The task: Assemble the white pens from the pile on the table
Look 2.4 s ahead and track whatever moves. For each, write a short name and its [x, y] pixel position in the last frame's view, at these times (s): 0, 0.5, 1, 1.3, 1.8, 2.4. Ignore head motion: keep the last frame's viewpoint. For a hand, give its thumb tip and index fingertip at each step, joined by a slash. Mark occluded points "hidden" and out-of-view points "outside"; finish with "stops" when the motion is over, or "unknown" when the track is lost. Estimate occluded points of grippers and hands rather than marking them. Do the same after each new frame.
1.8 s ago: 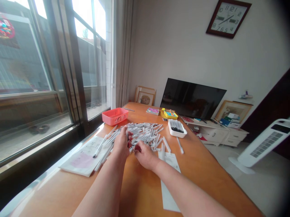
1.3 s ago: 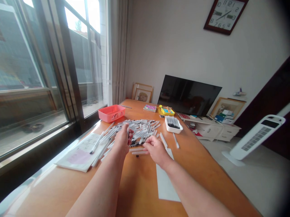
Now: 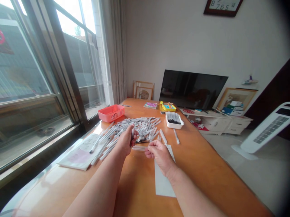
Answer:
white pen: [142, 148] [146, 145] [151, 142] [156, 142] stops
left hand: [134, 125]/[137, 134] [140, 127]/[142, 136] [146, 131]/[149, 141] [152, 136]/[154, 145] [156, 139]/[157, 148] [156, 139]/[157, 149]
right hand: [148, 146]/[150, 147] [150, 144]/[153, 145] [156, 140]/[157, 141] [162, 136]/[162, 136] [160, 138]/[158, 137] [159, 139]/[158, 138]

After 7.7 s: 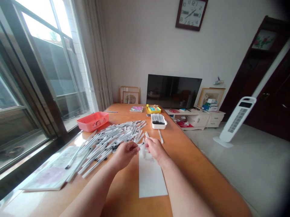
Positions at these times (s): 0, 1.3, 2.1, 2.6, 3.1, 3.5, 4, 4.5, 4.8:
white pen: [142, 144] [152, 135] [153, 130] [142, 137] [136, 140] [131, 143] [130, 146] stops
right hand: [146, 137]/[146, 146] [156, 135]/[156, 135] [159, 131]/[160, 133] [147, 136]/[149, 138] [143, 139]/[144, 141] [138, 143]/[139, 144] [132, 149]/[132, 148] stops

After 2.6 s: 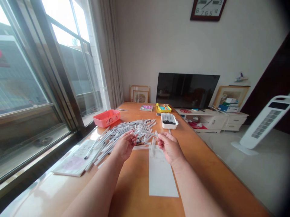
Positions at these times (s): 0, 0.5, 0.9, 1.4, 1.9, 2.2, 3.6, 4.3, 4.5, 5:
white pen: [153, 135] [147, 138] [142, 141] [141, 143] [142, 143] [142, 143] [169, 133] [161, 134] [149, 141] [149, 143]
left hand: [135, 134]/[134, 131] [133, 134]/[133, 133] [136, 134]/[135, 135] [138, 136]/[137, 137] [139, 137]/[138, 138] [139, 137]/[138, 138] [132, 133]/[130, 131] [138, 135]/[135, 129] [142, 143]/[145, 135] [147, 141]/[147, 144]
right hand: [159, 134]/[160, 136] [154, 137]/[155, 139] [149, 141]/[150, 142] [143, 147]/[143, 145] [145, 147]/[144, 146] [144, 147]/[143, 145] [171, 135]/[171, 139] [164, 137]/[164, 140] [153, 143]/[157, 146] [146, 144]/[146, 147]

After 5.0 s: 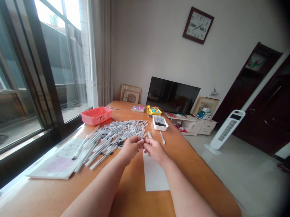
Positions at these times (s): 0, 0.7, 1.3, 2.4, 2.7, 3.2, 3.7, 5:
white pen: [146, 142] [160, 137] [153, 140] [147, 133] [153, 128] [144, 144] [162, 138] [160, 136]
white pen: [143, 133] [145, 135] [150, 140] [142, 138] [149, 145] [148, 146] [164, 136] [162, 136]
left hand: [146, 140]/[145, 144] [144, 143]/[142, 146] [150, 146]/[148, 149] [143, 138]/[143, 140] [146, 148]/[146, 147] [143, 140]/[139, 137] [141, 136]/[138, 135] [144, 138]/[141, 138]
right hand: [144, 143]/[143, 146] [165, 142]/[165, 143] [158, 132]/[158, 133] [146, 145]/[147, 148] [159, 140]/[160, 141] [155, 151]/[156, 153] [164, 141]/[166, 143] [160, 140]/[165, 141]

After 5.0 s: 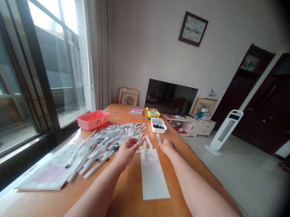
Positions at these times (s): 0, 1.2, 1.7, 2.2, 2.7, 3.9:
left hand: [142, 142]/[139, 142] [129, 135]/[126, 134] [131, 137]/[128, 138] [126, 142]/[127, 141] [132, 146]/[134, 145] [133, 141]/[134, 142]
right hand: [159, 143]/[164, 144] [155, 150]/[156, 151] [151, 154]/[151, 154] [152, 149]/[152, 150] [153, 144]/[153, 147] [152, 143]/[152, 147]

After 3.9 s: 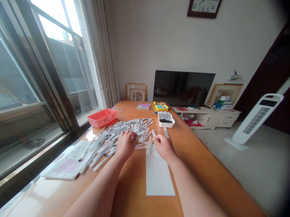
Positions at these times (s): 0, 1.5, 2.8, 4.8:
thin pen refill: hidden [157, 130] [157, 137] hidden
left hand: [135, 137]/[137, 138] [138, 148]/[140, 149] [146, 147]/[144, 147] [141, 139]/[140, 140]
right hand: [155, 139]/[155, 143] [167, 130]/[167, 130] [167, 130]/[167, 129] unknown

